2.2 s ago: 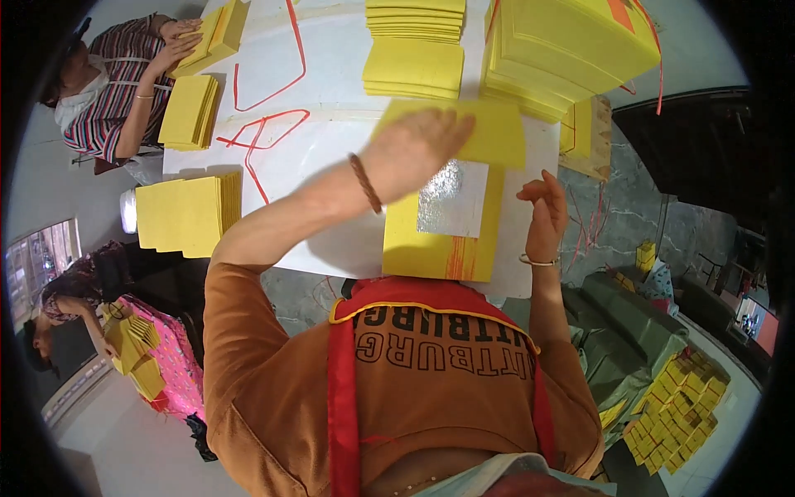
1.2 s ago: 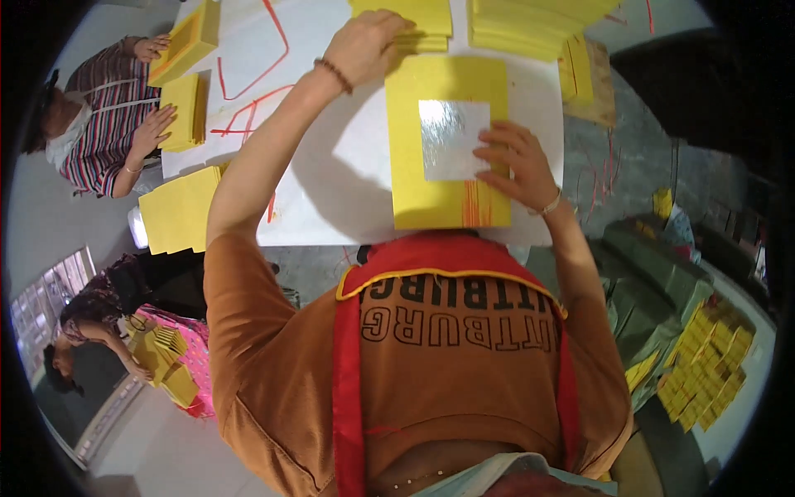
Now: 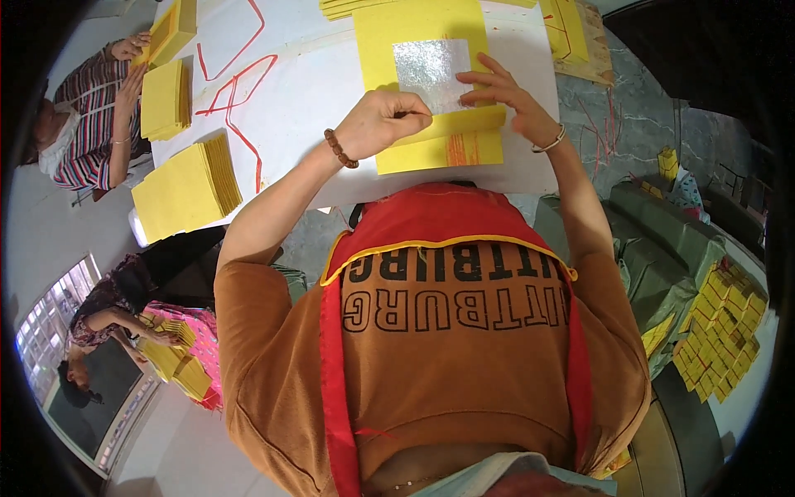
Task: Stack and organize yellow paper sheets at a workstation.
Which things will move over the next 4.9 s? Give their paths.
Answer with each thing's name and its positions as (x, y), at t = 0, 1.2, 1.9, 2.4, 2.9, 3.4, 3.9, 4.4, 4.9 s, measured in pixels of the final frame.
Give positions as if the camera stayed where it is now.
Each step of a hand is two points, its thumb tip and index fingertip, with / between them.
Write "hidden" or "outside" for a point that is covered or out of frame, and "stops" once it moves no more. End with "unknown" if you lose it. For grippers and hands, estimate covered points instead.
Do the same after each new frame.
bunch of yellow joss paper sheets: (427, 70) (423, 39) (425, 40) outside outside outside stops
bunch of yellow joss paper sheets: (440, 152) (440, 152) (440, 152) (440, 152) (440, 152) (440, 152) (428, 75) (426, 71) (424, 68)
left hand: (425, 121)/(426, 125) (409, 64)/(412, 19) (428, 94)/(441, 49) outside (367, 15)/outside (393, 67)/(410, 46) (426, 147)/(425, 137) (414, 106)/(410, 110) (418, 150)/(447, 135)
right hand: (482, 115)/(467, 103) (463, 49)/(486, 23) (465, 113)/(460, 70) (472, 103)/(487, 43) (474, 106)/(470, 67) (467, 112)/(464, 90) (478, 91)/(464, 90) (483, 100)/(465, 87) (485, 122)/(471, 105)

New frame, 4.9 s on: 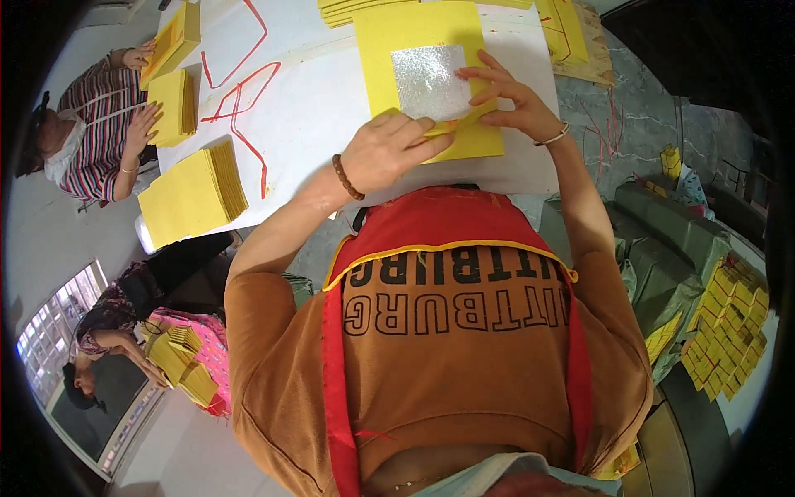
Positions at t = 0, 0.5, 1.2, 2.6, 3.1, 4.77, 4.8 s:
bunch of yellow joss paper sheets: (425, 72) (425, 71) (426, 71) (428, 66) (431, 96) (427, 80) (428, 86)
left hand: (421, 152)/(449, 137) (430, 167)/(445, 136) (428, 154)/(448, 136) (389, 121)/(375, 63) (400, 150)/(409, 129) (401, 130)/(405, 115) (401, 136)/(405, 118)
right hand: (486, 124)/(472, 107) (489, 123)/(483, 116) (489, 118)/(477, 106) (476, 98)/(469, 88) (485, 130)/(474, 119) (483, 120)/(485, 86) (485, 122)/(485, 91)

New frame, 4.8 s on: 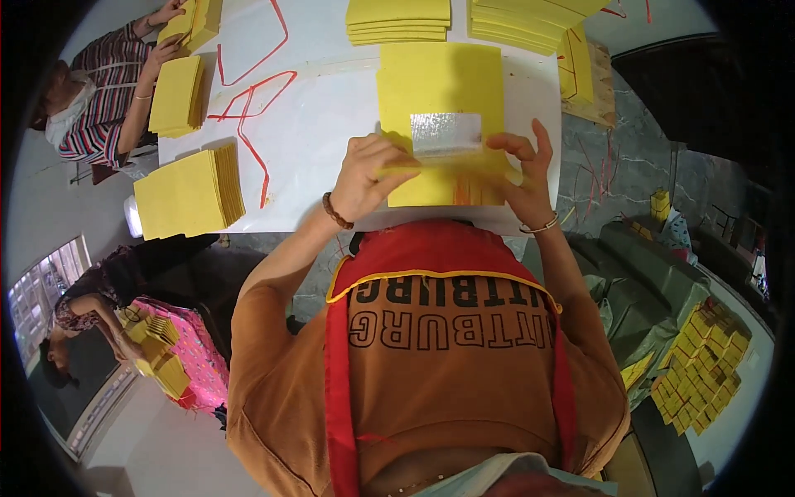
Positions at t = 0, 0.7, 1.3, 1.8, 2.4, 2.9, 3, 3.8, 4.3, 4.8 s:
bunch of yellow joss paper sheets: (443, 127) (465, 104) (470, 92) (475, 83) (489, 70) (488, 98) (482, 118) (452, 120) stops
left hand: (411, 174)/(417, 157) (408, 41)/(416, 13) (408, 83)/(402, 41) (402, 83)/(399, 53) (423, 112)/(446, 81) (433, 152)/(468, 132) (417, 157)/(449, 139) (401, 136)/(399, 137) (403, 135)/(391, 93) (419, 146)/(440, 129)
right hand: (492, 171)/(498, 141) (521, 186)/(553, 111) (514, 155)/(532, 121) (519, 144)/(533, 106) (537, 112)/(535, 91) (523, 155)/(508, 138) (507, 197)/(504, 160) (498, 142)/(502, 122) stops

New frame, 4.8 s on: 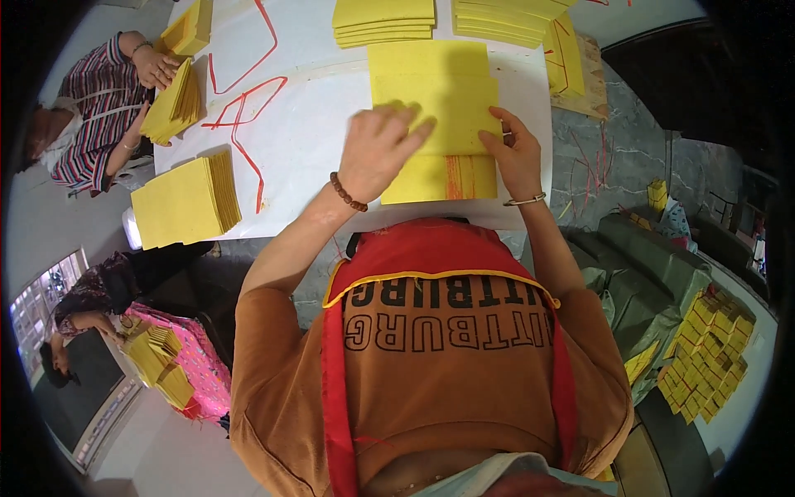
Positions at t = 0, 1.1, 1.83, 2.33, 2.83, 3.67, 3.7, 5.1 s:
bunch of yellow joss paper sheets: (437, 116) (439, 119) outside (385, 5) outside hidden hidden outside
bunch of yellow joss paper sheets: (441, 176) (441, 176) (441, 176) (441, 176) (441, 176) (436, 120) (436, 120) (434, 83)
left hand: (408, 142)/(428, 123) (420, 168)/(442, 144) (355, 17)/outside (373, 41)/(384, 11) (368, 36)/outside (426, 184)/(426, 175) (425, 180)/(424, 174) (390, 107)/(384, 95)
right hand: (482, 134)/(488, 111) (494, 143)/(495, 130) (495, 138)/(490, 133) (492, 141)/(491, 135) (486, 143)/(489, 133) (486, 136)/(484, 126) (486, 136)/(484, 126) (481, 101)/(485, 103)

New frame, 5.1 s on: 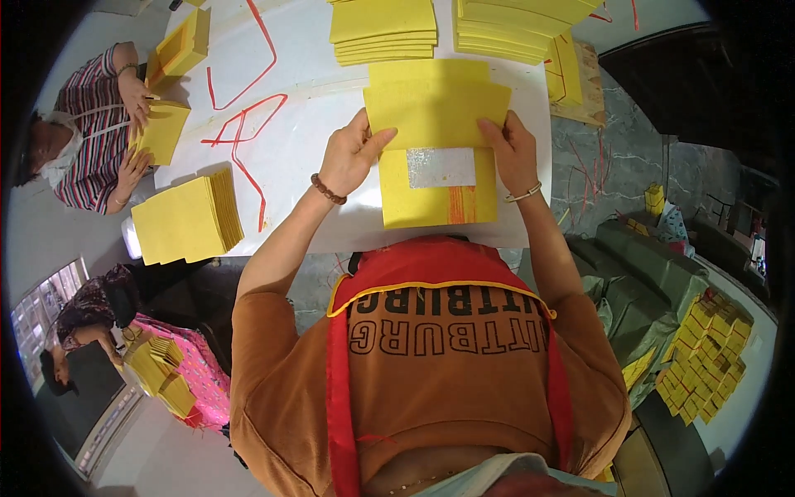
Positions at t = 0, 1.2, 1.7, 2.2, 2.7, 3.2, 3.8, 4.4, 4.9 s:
bunch of yellow joss paper sheets: (437, 114) (434, 100) (434, 101) (437, 98) (403, 15) (387, 18) (389, 11) hidden hidden
bunch of yellow joss paper sheets: (439, 181) (439, 181) (439, 181) (439, 181) (439, 181) (439, 181) (439, 181) (436, 143) (434, 140)
left hand: (392, 133)/(386, 118) (449, 162)/(461, 110) (446, 151)/(458, 113) (443, 140)/(462, 109) (381, 37)/(403, 2) (382, 42)/(395, 18) (386, 52)/(400, 13) (430, 216)/(439, 197) (428, 194)/(429, 190)
right hand: (482, 124)/(486, 125) (475, 94)/(485, 101) (475, 127)/(486, 109) (475, 124)/(485, 103) (478, 147)/(492, 112) (478, 153)/(488, 122) (474, 149)/(476, 135) (471, 146)/(470, 135) (470, 145)/(469, 135)

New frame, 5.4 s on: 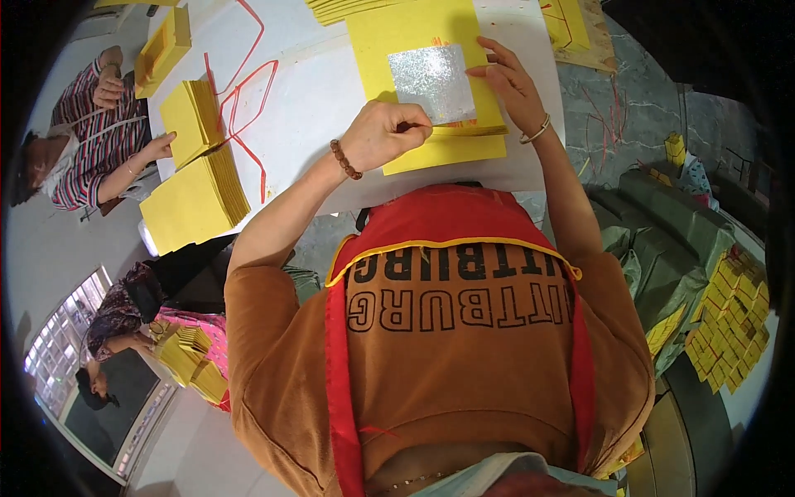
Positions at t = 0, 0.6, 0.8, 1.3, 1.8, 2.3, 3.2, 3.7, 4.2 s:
bunch of yellow joss paper sheets: (426, 77) (424, 71) (424, 67) (417, 46) (417, 42) (418, 41) (412, 19) outside outside
left hand: (422, 132)/(423, 134) (415, 111)/(416, 116) (380, 151)/(406, 93) (366, 59)/(374, 60) (367, 50)/(360, 54) (445, 101)/(449, 50) (402, 36)/outside outside (367, 9)/outside
right hand: (487, 73)/(469, 68) (484, 108)/(470, 95) (477, 100)/(468, 84) (470, 53)/(471, 51) (467, 43)/(480, 27) (465, 50)/(479, 29) (470, 86)/(487, 44) (470, 91)/(481, 53) (472, 91)/(493, 44)

